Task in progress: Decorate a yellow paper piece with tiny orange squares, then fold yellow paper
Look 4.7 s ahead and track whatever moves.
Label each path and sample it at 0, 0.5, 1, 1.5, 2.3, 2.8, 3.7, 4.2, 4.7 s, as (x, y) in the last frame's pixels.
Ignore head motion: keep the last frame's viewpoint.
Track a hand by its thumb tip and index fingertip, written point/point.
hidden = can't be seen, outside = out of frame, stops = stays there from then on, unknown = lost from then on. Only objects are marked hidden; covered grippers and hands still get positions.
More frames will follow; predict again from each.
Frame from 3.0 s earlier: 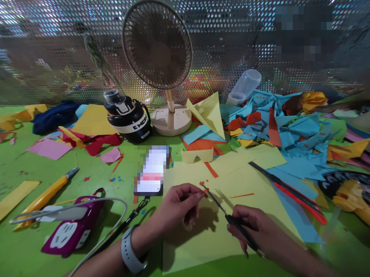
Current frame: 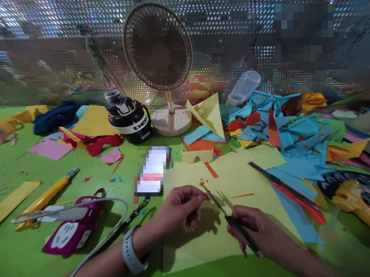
right hand: (222, 233)/(237, 232) (223, 235)/(237, 232) (221, 231)/(237, 232) (224, 221)/(237, 228) (223, 228)/(237, 232) stops

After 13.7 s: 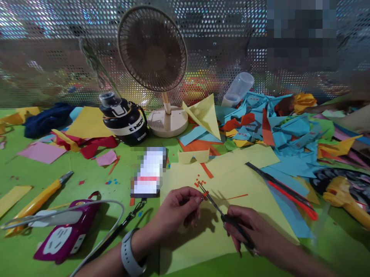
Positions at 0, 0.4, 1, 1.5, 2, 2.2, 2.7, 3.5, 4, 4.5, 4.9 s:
right hand: (218, 225)/(232, 233) (219, 226)/(231, 233) (219, 228)/(232, 230) (219, 231)/(231, 234) (218, 233)/(233, 234) (218, 233)/(233, 233) (219, 226)/(233, 227) (220, 232)/(232, 234) (219, 229)/(232, 233) stops

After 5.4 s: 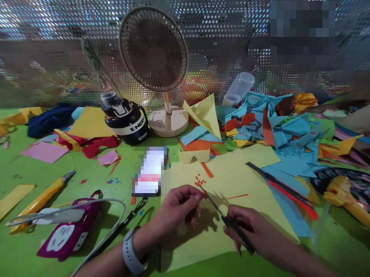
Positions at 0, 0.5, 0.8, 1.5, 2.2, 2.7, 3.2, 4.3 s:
right hand: (219, 230)/(232, 233) (218, 232)/(234, 232) (218, 233)/(234, 232) (219, 224)/(234, 226) (218, 229)/(230, 233) (217, 227)/(232, 232) stops

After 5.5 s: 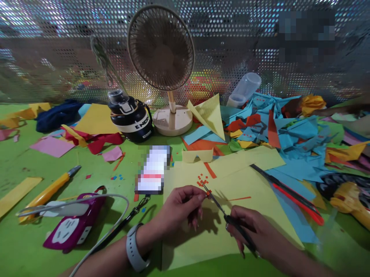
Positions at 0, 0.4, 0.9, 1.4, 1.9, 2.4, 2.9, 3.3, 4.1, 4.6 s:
black-handled scissors: (228, 219) (229, 215) (230, 211) (228, 217) (227, 220) (227, 220) (226, 225) (225, 224) (226, 220) (227, 218)
narrow orange paper strip: (208, 193) (208, 192) (206, 189) (206, 193) (206, 199) (207, 201) (209, 203) (208, 199) (207, 197) (206, 194)
left hand: (208, 195)/(206, 201) (208, 195)/(205, 202) (205, 194)/(207, 197) (207, 198)/(207, 200) (210, 204)/(208, 204) (210, 206)/(207, 208) (209, 205)/(209, 207) (208, 203)/(208, 205) (206, 199)/(207, 203) (209, 198)/(207, 201)
right hand: (221, 226)/(235, 233) (222, 224)/(236, 229) (224, 220)/(235, 228) (221, 223)/(230, 231) (220, 227)/(229, 234) (221, 226)/(228, 233) (217, 238)/(230, 236) (219, 237)/(230, 237) (220, 228)/(230, 234) (220, 228)/(230, 231)

